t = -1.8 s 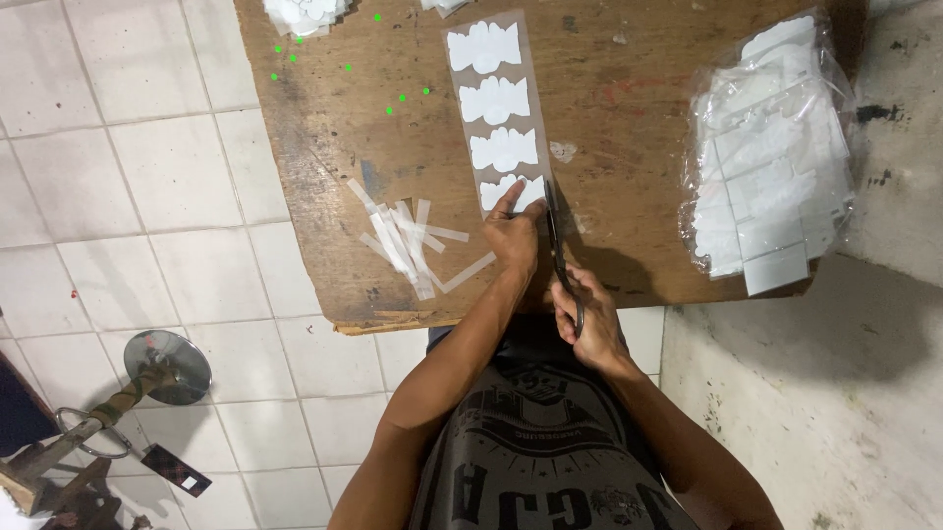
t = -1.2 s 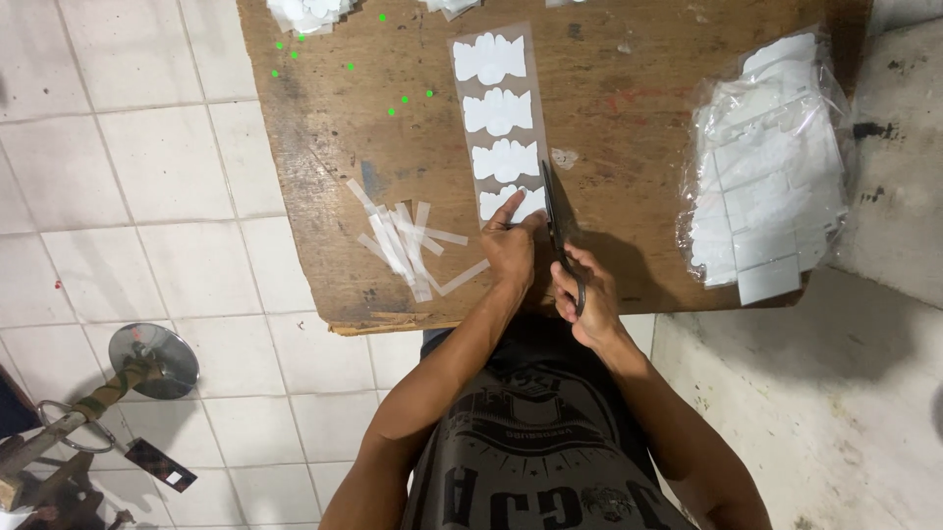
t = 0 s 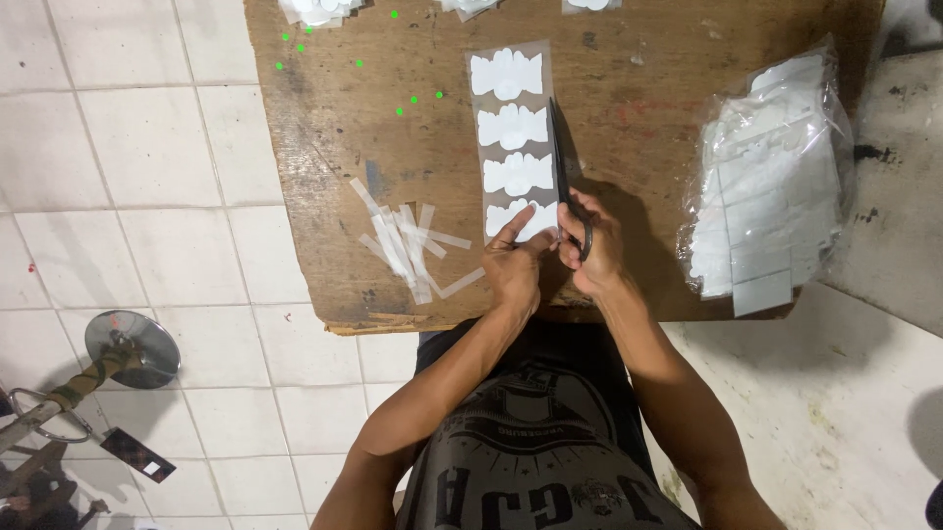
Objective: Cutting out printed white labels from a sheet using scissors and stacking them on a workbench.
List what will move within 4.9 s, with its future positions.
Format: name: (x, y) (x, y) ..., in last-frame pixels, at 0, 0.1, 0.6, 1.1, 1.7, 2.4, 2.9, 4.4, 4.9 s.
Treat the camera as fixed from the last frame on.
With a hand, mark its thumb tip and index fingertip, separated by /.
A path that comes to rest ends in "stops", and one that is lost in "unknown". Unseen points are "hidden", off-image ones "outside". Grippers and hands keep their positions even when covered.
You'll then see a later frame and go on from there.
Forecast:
black scissors: (564, 185) (564, 179) (564, 146) (585, 134) (408, 215) (625, 144) (637, 42) (569, 223) (566, 227)
clear strip of figure-shaped white labels: (516, 144) (516, 143) (518, 149) (404, 252) (212, 293) (524, 224) (557, 123) (515, 134) (515, 133)
thin translucent offcut strip: hidden hidden hidden (556, 145) hidden hidden (413, 240) stops
left hand: (557, 232)/(533, 207) (556, 233)/(531, 206) (557, 240)/(533, 215) (424, 302)/(389, 260) (239, 383)/(182, 362) (504, 285)/(460, 211) (551, 186)/(531, 143) (555, 157)/(532, 139) (555, 159)/(533, 139)
right hand: (561, 201)/(564, 193) (560, 196)/(565, 188) (559, 158)/(562, 153) (557, 182)/(589, 134) (452, 252)/(431, 208) (567, 231)/(623, 154) (634, 139)/(647, 60) (575, 249)/(570, 236) (565, 256)/(568, 239)

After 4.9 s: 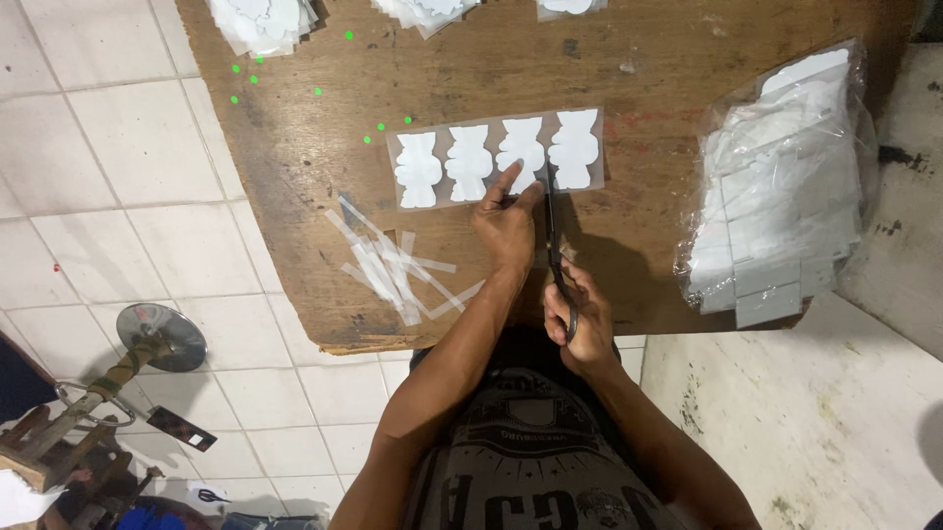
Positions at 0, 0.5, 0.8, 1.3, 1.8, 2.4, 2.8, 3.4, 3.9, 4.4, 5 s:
black scissors: (554, 253) (554, 241) (556, 231) (552, 214) (634, 147) (561, 279) (556, 264) (556, 259) (558, 243) (569, 224) (631, 206)
clear strip of figure-shaped white labels: (495, 158) (494, 159) (496, 163) (467, 178) (523, 165) (516, 166) (518, 165) (510, 172) (503, 176) (494, 184) (521, 165)
left hand: (539, 184)/(516, 162) (539, 188)/(514, 166) (541, 192)/(519, 169) (535, 204)/(510, 181) (536, 195)/(516, 171) (533, 192)/(506, 168) (536, 197)/(510, 174) (539, 203)/(511, 179) (542, 205)/(513, 181) (541, 209)/(510, 181) (535, 193)/(508, 169)
right hand: (552, 287)/(557, 264) (551, 274)/(554, 254) (552, 260)/(558, 240) (561, 244)/(561, 222) (590, 189)/(645, 145) (572, 312)/(569, 285) (560, 293)/(561, 268) (553, 292)/(560, 266) (554, 273)/(563, 246) (560, 250)/(575, 218) (609, 242)/(642, 205)

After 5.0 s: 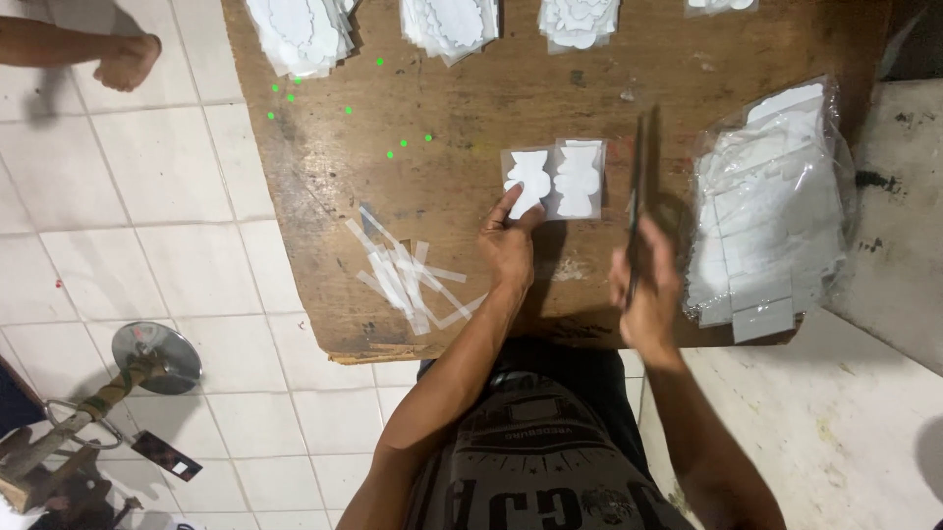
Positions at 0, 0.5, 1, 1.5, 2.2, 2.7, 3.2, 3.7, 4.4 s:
black scissors: (635, 213) (565, 282) (566, 276) (567, 267) (580, 224) (686, 202) (678, 222) stops
clear strip of figure-shaped white labels: (530, 181) (528, 184) (531, 185) (531, 190) (519, 203) (451, 261) (442, 329) (484, 287) (406, 178)
cut figure-shaped white labels: (579, 178) (579, 178) (579, 178) (579, 178) (579, 178) (579, 178) (567, 175) (511, 294) (438, 169)
left hand: (543, 207)/(517, 185) (543, 209)/(522, 190) (547, 209)/(525, 187) (551, 217)/(530, 194) (535, 235)/(514, 207) (470, 276)/(453, 271) (459, 352)/(443, 332) (479, 294)/(476, 278) (403, 195)/(391, 181)
right hand: (613, 249)/(643, 217) (573, 314)/(569, 292) (564, 310)/(572, 284) (563, 302)/(570, 276) (573, 256)/(589, 228) (632, 238)/(656, 202) (560, 188)/(571, 132) (493, 313)/(500, 240) (475, 172)/(471, 158)

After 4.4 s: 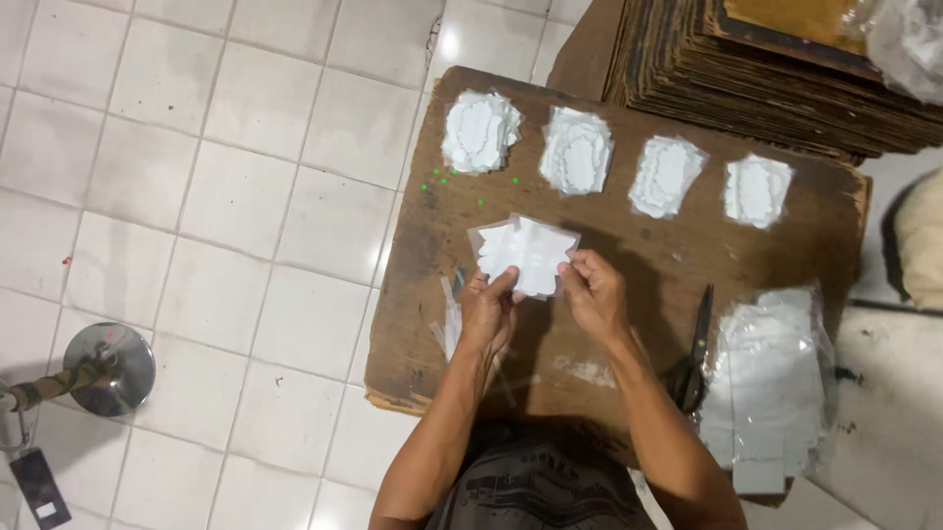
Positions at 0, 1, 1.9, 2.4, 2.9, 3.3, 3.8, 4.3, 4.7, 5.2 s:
clear strip of figure-shaped white labels: (516, 256) (477, 215) (556, 232) (722, 255) (690, 221) hidden hidden hidden hidden hidden
cut figure-shaped white labels: (545, 256) (536, 203) hidden hidden hidden hidden hidden hidden hidden hidden
left hand: (517, 264)/(508, 253) (484, 222)/(476, 216) (554, 233)/(558, 230) (692, 214)/(649, 178) (673, 203)/(649, 186) (677, 209)/(647, 186) (667, 221)/(647, 183) (547, 366)/(534, 342) (561, 402)/(550, 377) (586, 423)/(576, 397)
right hand: (563, 269)/(563, 259) (544, 219)/(545, 214) (661, 197)/(682, 188) (715, 271)/(722, 271) (686, 238)/(692, 231) (657, 229)/(675, 193) (676, 300)/(691, 276) (738, 456)/(762, 455) (730, 456)/(758, 460) (798, 481)/(806, 470)

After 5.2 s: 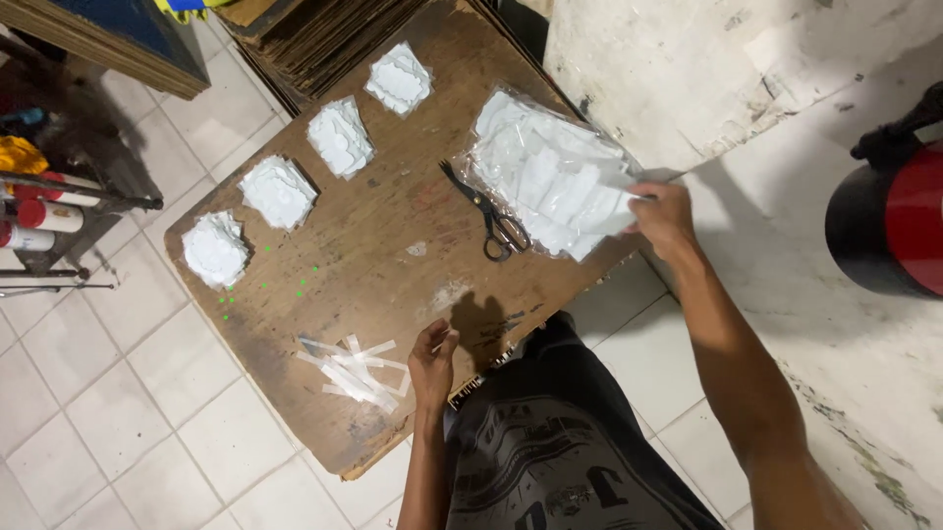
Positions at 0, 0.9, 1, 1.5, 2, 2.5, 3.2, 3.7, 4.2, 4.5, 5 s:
black scissors: (488, 211) (488, 211) (488, 211) (488, 211) (492, 205) (476, 236) (436, 288) (433, 284) (432, 283) (429, 278) (420, 267)
strip of rectangular white labels: (578, 194) (626, 214) (594, 225) (362, 272) (371, 270) (357, 267) (350, 257) (346, 254) (346, 255) (334, 252) (340, 257)
left hand: (455, 332)/(442, 322) (467, 334)/(462, 317) (491, 335)/(491, 308) (398, 283)/(370, 266) (404, 269)/(385, 269) (402, 263)/(386, 259) (399, 255)/(384, 258) (399, 255)/(384, 257) (401, 256)/(384, 258) (392, 253)/(377, 255) (400, 259)/(385, 261)
right hand: (629, 201)/(631, 187) (732, 213)/(711, 200) (682, 210)/(670, 193) (419, 226)/(407, 213) (506, 249)/(505, 218) (475, 268)/(483, 245) (442, 300)/(449, 293) (439, 298)/(447, 288) (439, 304)/(444, 287) (435, 297)/(441, 282) (424, 287)/(430, 272)

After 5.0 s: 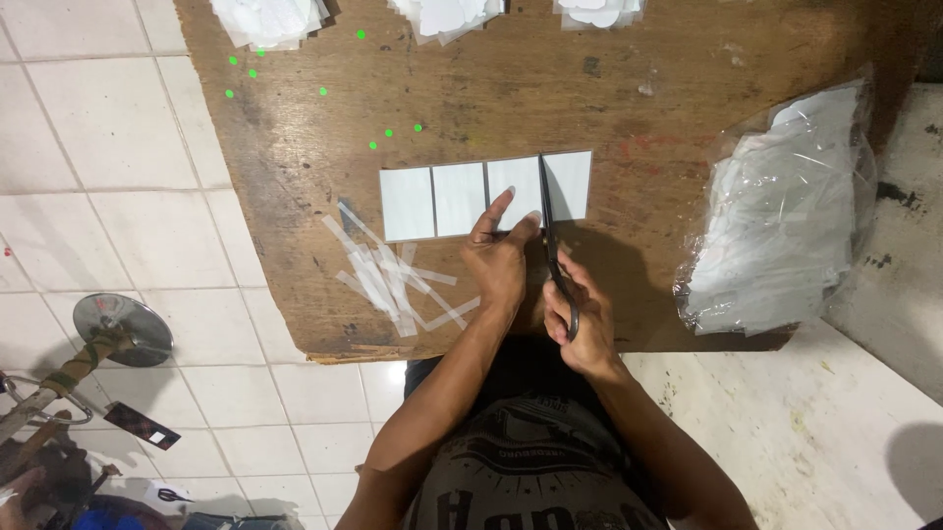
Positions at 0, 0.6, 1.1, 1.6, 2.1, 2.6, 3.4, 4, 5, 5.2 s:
black scissors: (553, 247) (584, 217) (634, 136) (626, 182) (536, 291) (536, 279) (532, 254) (600, 197) (542, 291) (542, 285)
strip of rectangular white labels: (486, 196) (479, 215) (493, 188) (476, 185) (485, 186) (490, 187) (486, 200) (506, 221) (523, 191) (525, 189)
single rectangular white label: hidden (585, 171) (589, 169) (557, 210) (557, 210) (557, 210) (557, 210) hidden hidden hidden
left hand: (537, 219)/(509, 195) (535, 235)/(519, 211) (515, 213)/(486, 182) (498, 204)/(471, 182) (507, 209)/(476, 185) (514, 210)/(484, 186) (515, 220)/(485, 194) (542, 245)/(525, 215) (517, 213)/(490, 189) (524, 214)/(494, 189)
right hand: (547, 284)/(554, 253) (563, 260)/(586, 218) (595, 189)/(642, 153) (586, 240)/(634, 199) (548, 333)/(544, 301) (540, 314)/(542, 284) (534, 288)/(538, 255) (544, 249)/(608, 200) (553, 328)/(549, 293) (551, 324)/(550, 291)

